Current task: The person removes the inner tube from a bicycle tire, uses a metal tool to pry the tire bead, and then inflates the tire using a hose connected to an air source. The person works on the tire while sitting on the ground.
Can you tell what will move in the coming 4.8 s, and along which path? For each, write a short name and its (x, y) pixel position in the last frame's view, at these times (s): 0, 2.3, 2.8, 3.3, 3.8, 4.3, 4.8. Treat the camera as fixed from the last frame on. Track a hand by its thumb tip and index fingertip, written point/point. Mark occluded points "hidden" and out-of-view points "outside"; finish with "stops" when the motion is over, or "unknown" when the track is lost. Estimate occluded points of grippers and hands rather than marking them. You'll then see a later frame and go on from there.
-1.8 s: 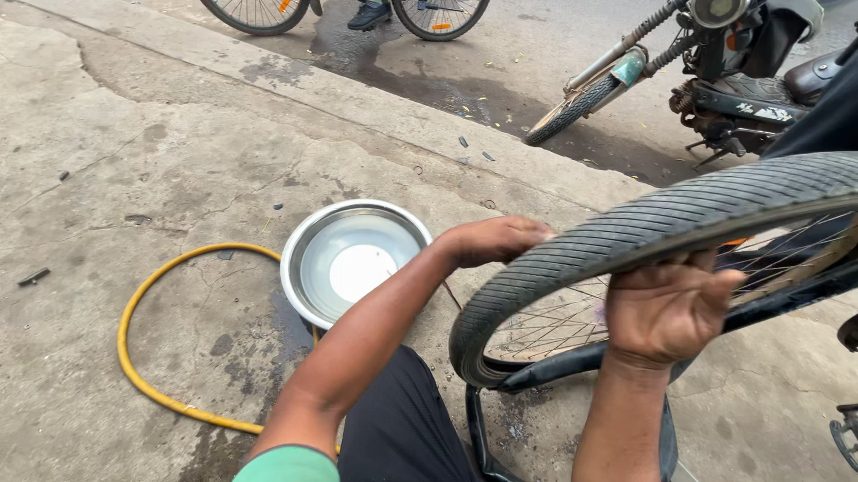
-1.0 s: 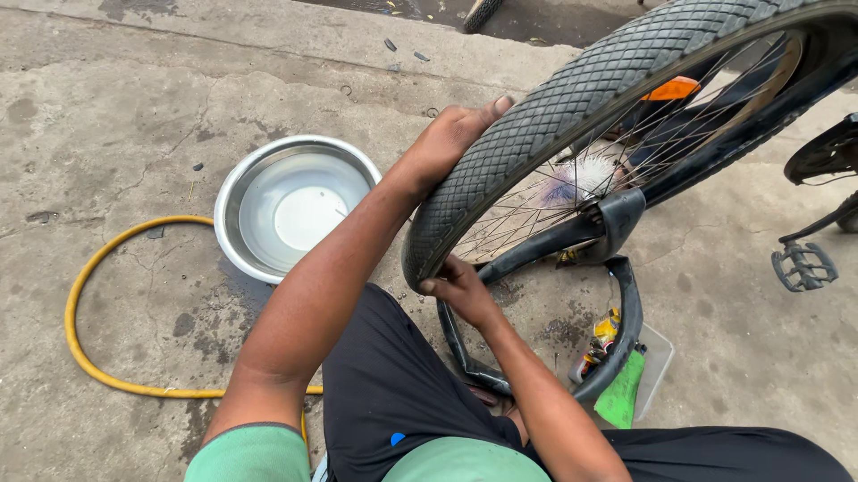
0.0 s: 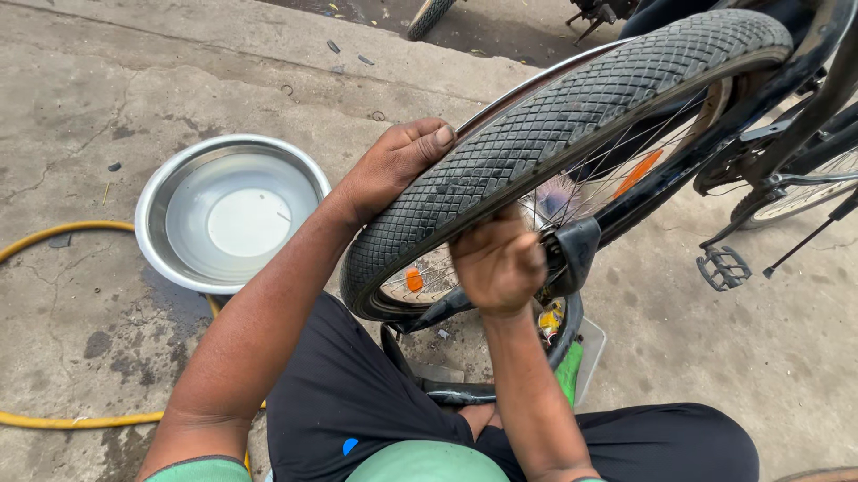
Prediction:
bicycle front wheel with black tire: (563, 174) (427, 208) (440, 185) (485, 176) (535, 137) (530, 131) (525, 132)
left hand: (446, 137)/(461, 163) (368, 199)/(335, 169) unknown
right hand: (536, 245)/(488, 193) (575, 191)/(582, 201) (568, 156)/(575, 168) (508, 95)/(491, 95) (539, 119)/(502, 100) (535, 156)/(487, 142) (481, 158)/(447, 159)

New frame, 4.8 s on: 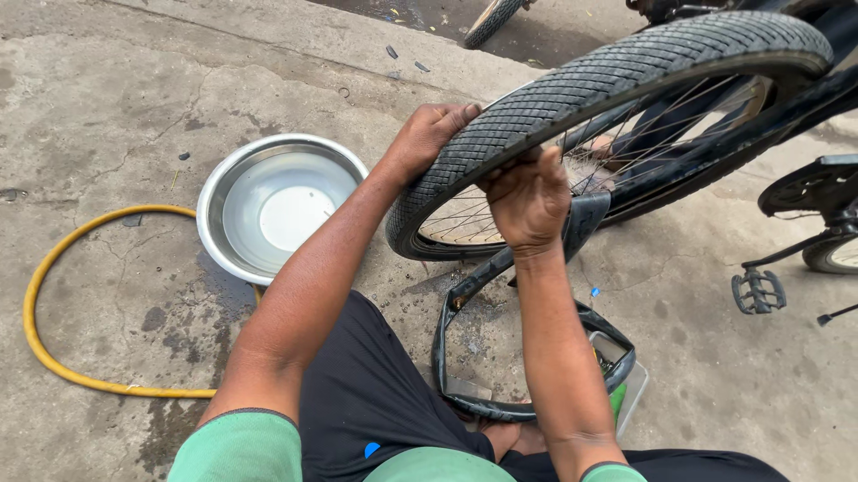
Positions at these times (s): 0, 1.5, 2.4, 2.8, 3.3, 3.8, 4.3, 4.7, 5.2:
bicycle front wheel with black tire: (597, 134) (555, 136) (564, 127) (564, 123) (562, 127) (561, 130) (553, 123) (560, 96) (561, 96)
left hand: (475, 104)/(476, 131) (524, 88)/(523, 102) (523, 91)/(524, 99) (525, 93)/(525, 102) (521, 97)/(521, 105) (520, 100)/(520, 108) (516, 100)/(516, 108) (523, 24)/(525, 13) outside
right hand: (549, 154)/(513, 150) (658, 178)/(577, 112) (677, 197)/(572, 122) (675, 196)/(571, 118) (671, 202)/(567, 123) (671, 203)/(573, 120) (635, 164)/(560, 98) (586, 76)/(575, 62) (506, 66)/(567, 28)

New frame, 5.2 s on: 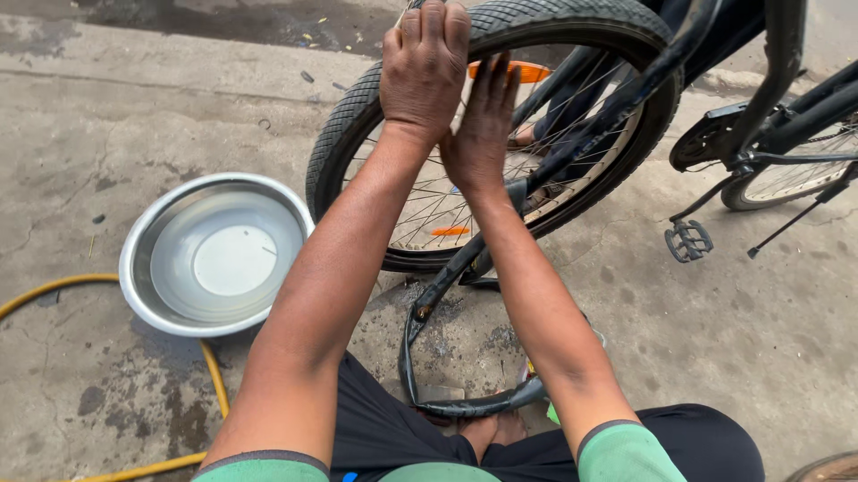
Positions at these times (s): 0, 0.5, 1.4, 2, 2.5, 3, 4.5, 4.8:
bicycle front wheel with black tire: (503, 134) (490, 146) (344, 237) (358, 241) (334, 244) hidden (417, 239) (422, 239)
red-handled screwdriver: hidden (437, 459) (437, 459) (437, 459) (432, 441) (427, 425) (374, 274) (375, 274)
left hand: (446, 43)/(448, 12) (411, 169)/(399, 134) (359, 282)/(350, 268) (356, 293)/(344, 277) (331, 248)/(330, 260) unknown
right hand: (441, 110)/(493, 66) (406, 158)/(410, 130) (375, 257)/(368, 248) (374, 253)/(363, 246) (416, 404)/(413, 398) (452, 434)/(454, 429) (378, 299)/(379, 275) (376, 285)/(381, 273)

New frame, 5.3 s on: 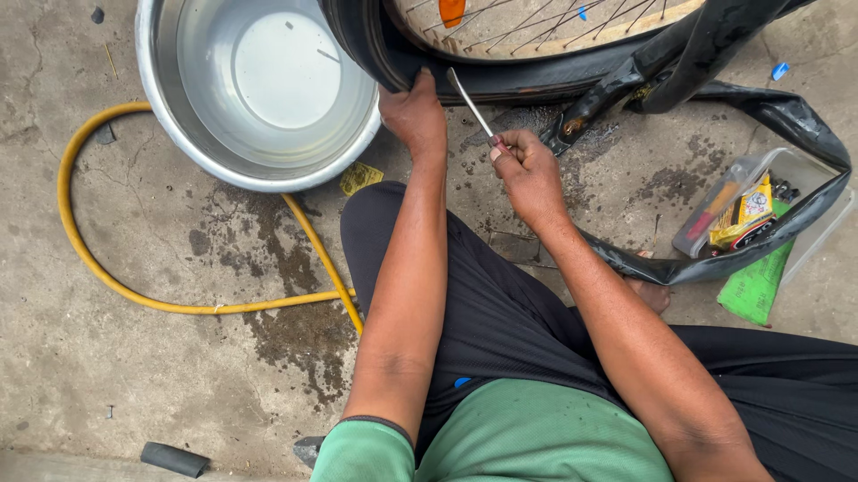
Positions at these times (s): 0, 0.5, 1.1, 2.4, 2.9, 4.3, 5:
bicycle front wheel with black tire: (536, 37) (551, 34) (566, 21) (558, 11) (543, 8) (570, 11) (575, 0)
red-handled screwdriver: (485, 129) (476, 128) (461, 119) (457, 122) (435, 118) (465, 140) (484, 248)
left hand: (424, 71)/(414, 68) (434, 85)/(428, 81) (437, 79)/(426, 69) (420, 90)/(415, 78) (415, 96)/(411, 82) (423, 102)/(418, 86) (412, 85)/(401, 77)
right hand: (496, 153)/(497, 147) (488, 147)/(482, 138) (475, 134)/(461, 130) (473, 148)/(467, 110) (454, 148)/(456, 117) (471, 152)/(477, 124) (483, 232)/(487, 220)

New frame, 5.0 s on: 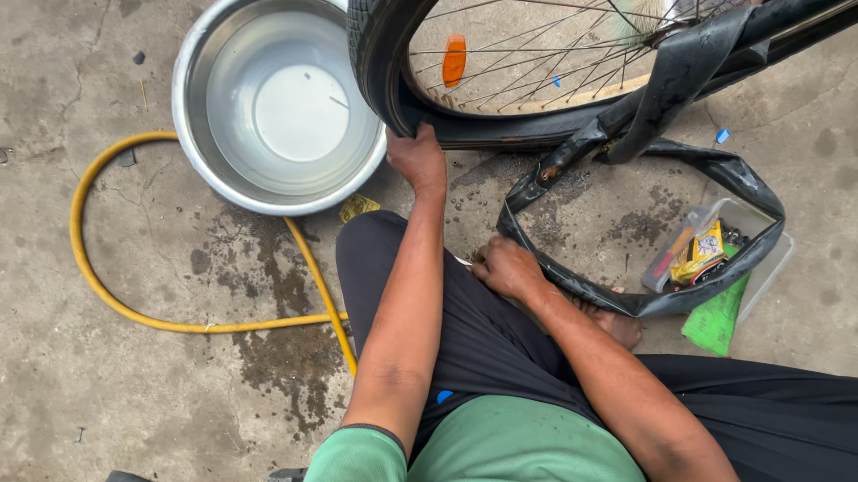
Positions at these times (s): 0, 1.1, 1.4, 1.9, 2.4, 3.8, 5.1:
bicycle front wheel with black tire: (563, 60) (569, 55) (567, 53) (572, 51) (569, 50) (564, 62) (575, 33)
red-handled screwdriver: (476, 268) (496, 270) stops
left hand: (419, 117)/(409, 111) (428, 132)/(419, 115) (429, 132)/(419, 115) (429, 132)/(421, 116) (428, 136)/(419, 117) (426, 132)/(415, 101) (425, 128)/(412, 107)
right hand: (474, 256)/(477, 246) (432, 112)/(438, 122) (440, 115)/(442, 120) (443, 133)/(435, 116) (435, 117)/(436, 116) (440, 98)/(451, 104) (428, 146)/(433, 98)

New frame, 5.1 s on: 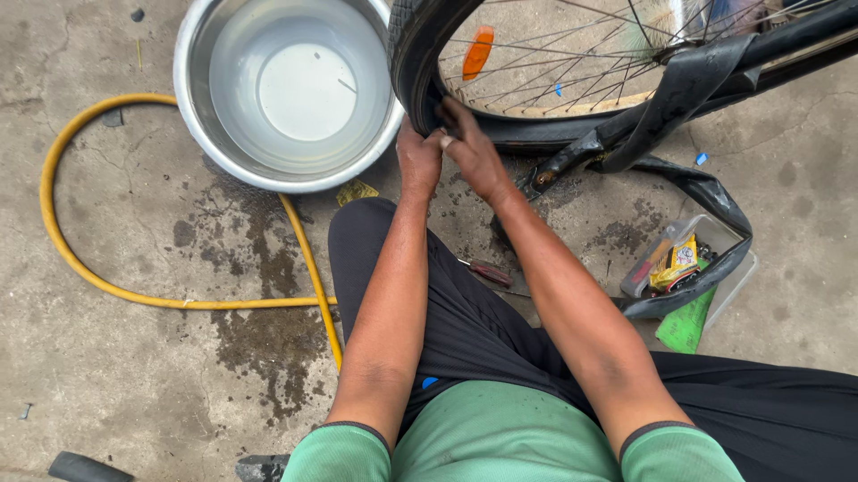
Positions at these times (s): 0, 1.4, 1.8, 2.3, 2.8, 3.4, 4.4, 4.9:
bicycle front wheel with black tire: (590, 64) (574, 80) (573, 38) (609, 22) (625, 43) (616, 64) (622, 65) (624, 66)
black rubber inner tube: (637, 221) (637, 221) (637, 221) (637, 221) (637, 221) (637, 221) (613, 227) (644, 206)
left hand: (440, 131)/(429, 111) (390, 119)/(413, 94) (391, 126)/(396, 105) (425, 119)/(428, 82) (541, 66)/outside (681, 54)/outside unknown
right hand: (446, 147)/(453, 105) (432, 153)/(441, 129) (499, 172)/(516, 157) (516, 165)/(530, 154) (529, 69)/(526, 27) (509, 158)/(516, 137) (572, 165)/(599, 163) (845, 140)/outside

